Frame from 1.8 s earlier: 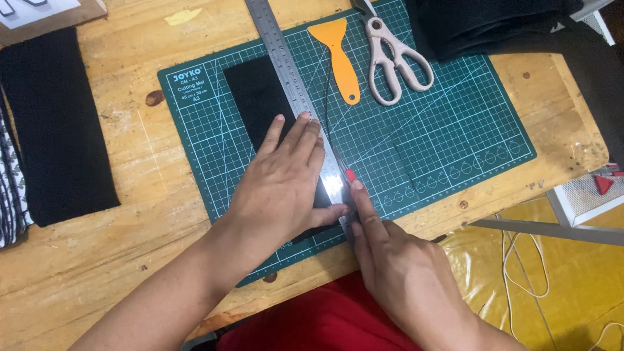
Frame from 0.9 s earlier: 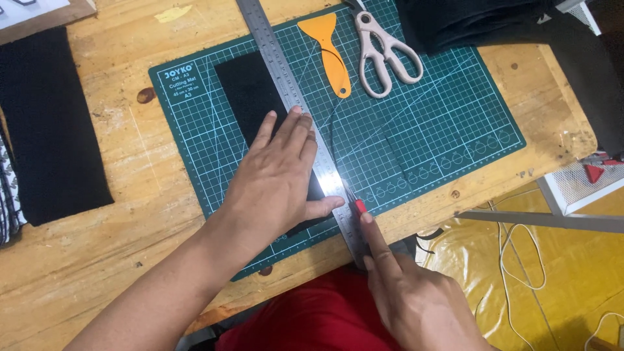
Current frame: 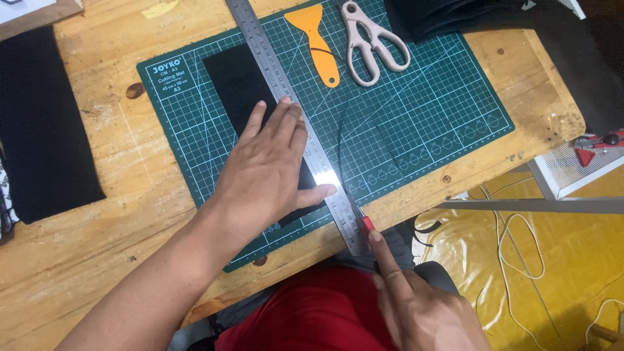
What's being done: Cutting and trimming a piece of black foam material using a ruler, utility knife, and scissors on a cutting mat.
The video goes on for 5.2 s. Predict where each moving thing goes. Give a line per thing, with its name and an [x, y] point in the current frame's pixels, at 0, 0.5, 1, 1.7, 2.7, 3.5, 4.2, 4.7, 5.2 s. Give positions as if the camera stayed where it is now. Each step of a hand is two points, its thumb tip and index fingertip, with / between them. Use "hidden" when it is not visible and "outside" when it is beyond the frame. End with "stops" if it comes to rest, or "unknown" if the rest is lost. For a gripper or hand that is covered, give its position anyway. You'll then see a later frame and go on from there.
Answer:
black foam piece: [260, 133] [261, 134] [263, 135] [263, 136] [248, 132] [213, 149] [220, 156] stops
steel ruler: [288, 102] [290, 103] [293, 114] [292, 116] [290, 85] [303, 98] stops
red utility knife: [380, 246] [415, 227] [431, 126] stops
thin black foam strip: [340, 132] [340, 132] [340, 132] [410, 227] hidden hidden hidden hidden hidden
left hand: [338, 193]/[301, 121] [338, 195]/[302, 121] [337, 193]/[305, 115] [319, 177]/[291, 107] [268, 170]/[240, 104] [226, 185]/[202, 114] [235, 196]/[206, 118] [234, 199]/[205, 119] [230, 199]/[204, 120]
right hand: [375, 286]/[374, 236] [422, 275]/[427, 215] [442, 144]/[444, 128] [417, 222]/[414, 204] [348, 200]/[334, 170] [277, 235]/[244, 220] [279, 246]/[253, 231] [330, 209]/[316, 207] [336, 217]/[325, 211]

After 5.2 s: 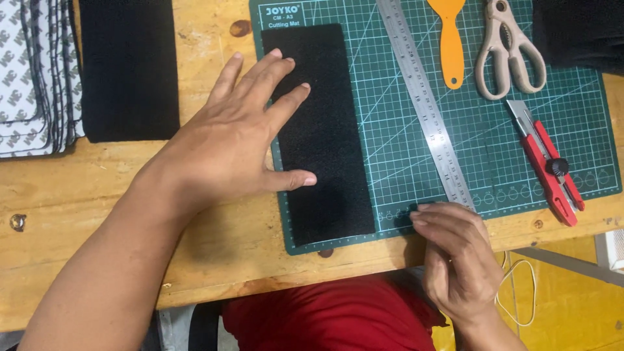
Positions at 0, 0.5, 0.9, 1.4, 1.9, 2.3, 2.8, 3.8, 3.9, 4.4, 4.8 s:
left hand: [313, 182]/[308, 88] [313, 183]/[308, 87] [311, 185]/[308, 88] [318, 180]/[310, 87] [319, 181]/[310, 87] [319, 181]/[301, 79] [318, 181]/[301, 79] [320, 175]/[310, 77] [328, 171]/[318, 76] [339, 139]/[333, 67] [340, 140]/[334, 68]
right hand: [434, 239]/[417, 227] [428, 241]/[415, 226] [387, 254]/[373, 235] [375, 260]/[356, 233] [377, 260]/[358, 235] [376, 259]/[357, 233] [376, 260]/[356, 234] [376, 260]/[356, 231] [376, 260]/[357, 230] [378, 260]/[358, 230] [378, 263]/[364, 235]

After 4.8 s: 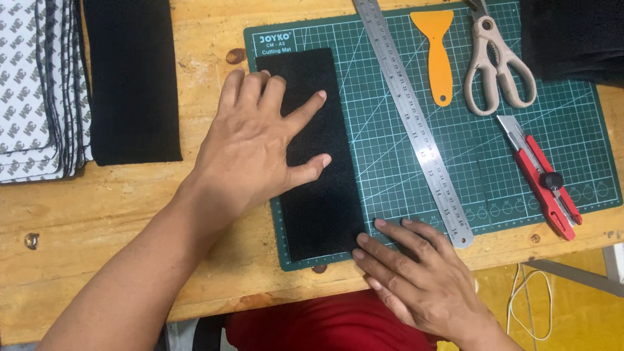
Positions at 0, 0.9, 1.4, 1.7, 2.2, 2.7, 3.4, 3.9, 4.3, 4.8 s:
left hand: [330, 159]/[323, 90] [331, 159]/[322, 91] [331, 157]/[323, 90] [331, 157]/[322, 91] [335, 155]/[323, 88] [333, 156]/[323, 89] [328, 155]/[295, 91] [327, 154]/[298, 89] [328, 152]/[295, 87] [331, 151]/[298, 84]
right hand: [369, 280]/[354, 252] [373, 259]/[350, 237] [371, 259]/[349, 236] [375, 260]/[351, 237] [348, 286]/[327, 253] [321, 296]/[301, 257] [312, 306]/[301, 258] stops

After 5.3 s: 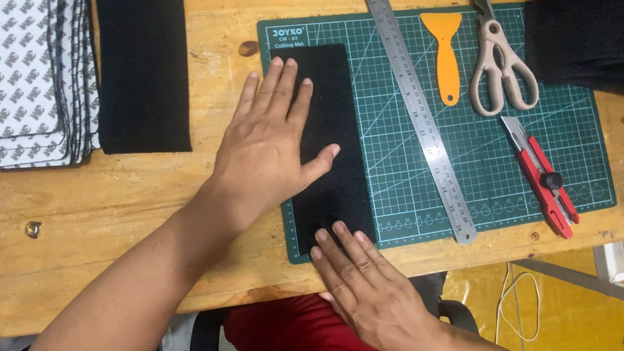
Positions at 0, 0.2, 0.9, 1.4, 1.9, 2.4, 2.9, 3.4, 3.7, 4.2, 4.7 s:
black foam piece: [323, 147] [323, 145] [322, 144] [322, 145] [322, 148] [325, 149] [324, 149] [325, 148] [328, 142] [325, 140] [341, 149]
left hand: [338, 146]/[308, 80] [337, 146]/[308, 80] [339, 146]/[309, 79] [340, 147]/[308, 79] [340, 146]/[309, 80] [341, 147]/[310, 79] [338, 147]/[309, 79] [338, 148]/[310, 80] [341, 144]/[312, 73] [295, 82]/[234, 27] [318, 81]/[306, 56]
right hand: [320, 294]/[312, 252] [319, 291]/[313, 251] [321, 292]/[313, 259] [321, 292]/[313, 259] [316, 301]/[313, 263] [385, 168]/[384, 118] [338, 108]/[356, 63] [348, 98]/[345, 53] [354, 93]/[355, 33] [354, 89]/[360, 22] [358, 86]/[357, 66]

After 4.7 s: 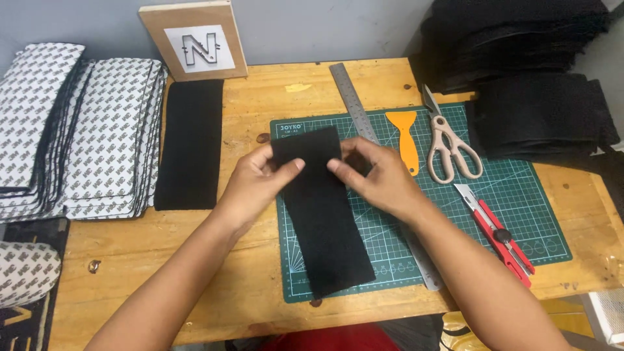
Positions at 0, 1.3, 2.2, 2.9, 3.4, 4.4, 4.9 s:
black foam piece: [324, 210] [311, 219] [304, 222] [309, 206] [310, 218] [310, 225] [311, 226]
beige-handled scissors: [444, 136] [441, 137] [445, 134] [368, 146] [359, 177] [349, 183] [342, 181]
left hand: [305, 163]/[299, 146] [316, 159]/[303, 152] [309, 156]/[304, 157] [316, 139]/[306, 135] [315, 154]/[308, 148] [319, 161]/[308, 160] [317, 164]/[310, 159]
right hand: [334, 166]/[333, 152] [442, 167]/[457, 151] [434, 146]/[448, 157] [364, 175]/[351, 147] [362, 205]/[340, 177] [351, 210]/[335, 171] [341, 209]/[332, 163]

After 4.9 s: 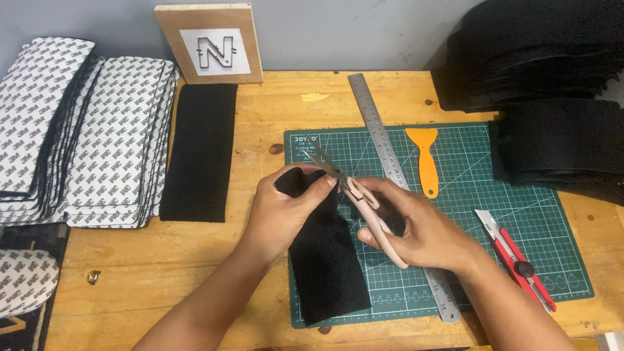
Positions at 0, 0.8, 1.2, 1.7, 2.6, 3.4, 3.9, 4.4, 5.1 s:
right hand: [359, 231]/[351, 180] [361, 233]/[349, 189] [361, 235]/[351, 189] [360, 238]/[345, 195] [357, 239]/[341, 198] [354, 236]/[342, 196] [354, 235]/[341, 196] [356, 236]/[344, 196] [363, 239]/[348, 196]

